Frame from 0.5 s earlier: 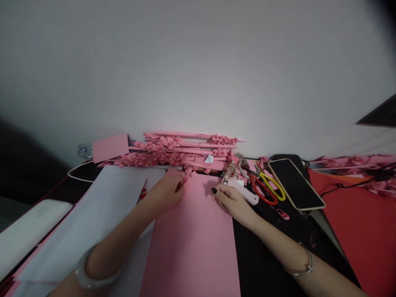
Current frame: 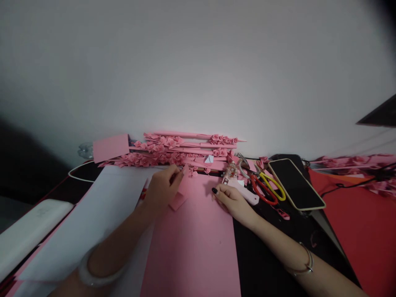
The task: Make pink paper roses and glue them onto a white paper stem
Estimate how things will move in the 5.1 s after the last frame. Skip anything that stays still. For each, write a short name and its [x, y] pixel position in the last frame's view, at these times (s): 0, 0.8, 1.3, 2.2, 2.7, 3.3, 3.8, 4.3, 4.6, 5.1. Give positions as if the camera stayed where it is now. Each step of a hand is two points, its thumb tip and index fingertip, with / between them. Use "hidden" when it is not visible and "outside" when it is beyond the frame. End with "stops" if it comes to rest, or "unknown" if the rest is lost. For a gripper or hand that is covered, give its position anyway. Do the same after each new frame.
small pink paper square: [180, 194] [206, 190] [207, 194] [209, 191] [204, 190] stops
left hand: [182, 172]/[176, 181] [205, 188]/[203, 193] [206, 194]/[203, 201] [205, 188]/[208, 193] [202, 184]/[210, 184] [202, 186]/[209, 183] [203, 189]/[209, 183] [204, 190]/[212, 184] stops
right hand: [213, 189]/[215, 200] [214, 189]/[220, 200] [218, 189]/[216, 197] [220, 192]/[212, 186] [214, 203]/[205, 183] [209, 209]/[200, 188] stops

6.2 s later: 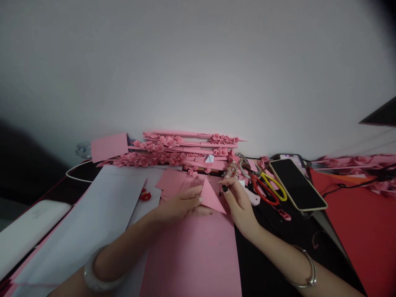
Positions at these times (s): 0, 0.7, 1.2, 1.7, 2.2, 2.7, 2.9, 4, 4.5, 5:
small pink paper square: [210, 197] [213, 204] [214, 200] [213, 200] [213, 199] [213, 199] [213, 199] [208, 187] [212, 199] [212, 207]
left hand: [206, 198]/[215, 192] [210, 208]/[220, 206] [209, 207]/[203, 216] [208, 208]/[200, 217] [208, 206]/[201, 217] [209, 206]/[202, 218] [208, 206]/[203, 219] [202, 189]/[200, 204] [203, 198]/[201, 216] [204, 205]/[200, 222]
right hand: [225, 188]/[220, 185] [211, 198]/[211, 205] [212, 194]/[212, 202] [212, 194]/[214, 202] [212, 194]/[213, 202] [212, 195]/[214, 203] [212, 194]/[213, 203] [212, 196]/[221, 211] [209, 200]/[212, 208] [209, 198]/[213, 202]

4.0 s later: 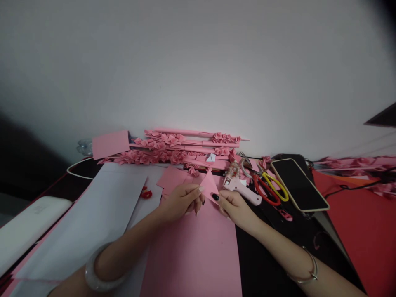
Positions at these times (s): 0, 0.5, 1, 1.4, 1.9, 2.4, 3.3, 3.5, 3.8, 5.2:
small pink paper square: [209, 186] [213, 198] [214, 206] [213, 208] [212, 201] [208, 184] [204, 187] [204, 187] [208, 194] [212, 197]
left hand: [204, 188]/[202, 203] [204, 197]/[202, 215] [205, 204]/[201, 221] [203, 207]/[199, 225] [206, 200]/[200, 219] [200, 188]/[200, 205] [210, 198]/[201, 168] [211, 202]/[202, 169] [213, 212]/[212, 177] [211, 194]/[217, 195]
right hand: [214, 195]/[222, 210] [211, 199]/[213, 207] [211, 197]/[214, 201] [215, 191]/[221, 199] [215, 190]/[220, 205] [212, 193]/[221, 210] [214, 197]/[218, 214] [216, 196]/[215, 201] [212, 203]/[212, 200] [214, 194]/[211, 197]

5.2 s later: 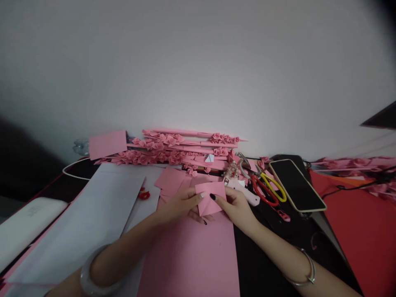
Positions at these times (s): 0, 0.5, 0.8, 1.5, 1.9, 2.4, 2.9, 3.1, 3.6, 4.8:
small pink paper square: [210, 198] [208, 192] [208, 193] [205, 192] [205, 193] [204, 192] [205, 185] [195, 173] [194, 171] [213, 198]
left hand: [209, 195]/[216, 196] [212, 204]/[217, 196] [209, 197]/[215, 195] [205, 195]/[211, 190] [206, 196]/[213, 191] [207, 201]/[213, 194] [205, 191]/[207, 188] [197, 180]/[189, 186] [191, 178]/[185, 180] unknown
right hand: [212, 195]/[210, 198] [222, 197]/[210, 181] [219, 201]/[206, 184] [215, 210]/[203, 187] [214, 210]/[201, 187] [214, 210]/[203, 187] [221, 199]/[227, 172] [223, 195]/[226, 170] [220, 198]/[214, 179] [227, 186]/[222, 192]

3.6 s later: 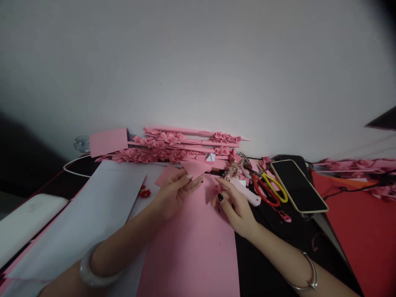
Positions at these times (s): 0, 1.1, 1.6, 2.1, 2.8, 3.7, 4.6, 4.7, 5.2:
small pink paper square: [196, 170] [214, 197] [212, 200] [212, 199] [212, 200] [212, 200] [207, 186] stops
right hand: [221, 198]/[215, 178] [228, 185]/[223, 192] [213, 199]/[221, 206] [214, 197]/[223, 205] [213, 197]/[223, 205] [215, 193]/[223, 207] [215, 188]/[222, 206] [216, 188]/[223, 207] [212, 194]/[222, 208]

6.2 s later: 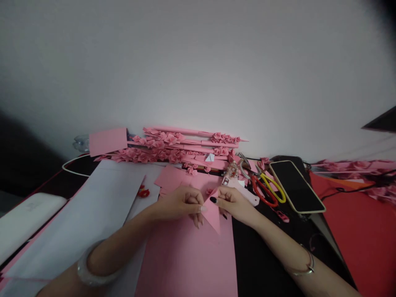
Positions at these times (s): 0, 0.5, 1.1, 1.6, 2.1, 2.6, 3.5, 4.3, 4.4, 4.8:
small pink paper square: [212, 211] [214, 223] [208, 203] [207, 199] [205, 200] [206, 198] [208, 199] [206, 196] stops
left hand: [209, 209]/[200, 211] [209, 218]/[201, 220] [204, 190]/[203, 199] [205, 186]/[215, 193] [206, 195]/[207, 191] unknown
right hand: [211, 198]/[218, 205] [213, 198]/[222, 207] [219, 185]/[222, 200] [219, 184]/[218, 196] [211, 197]/[212, 190] [211, 196]/[209, 191] [220, 197]/[211, 190] [211, 195]/[208, 188] stops

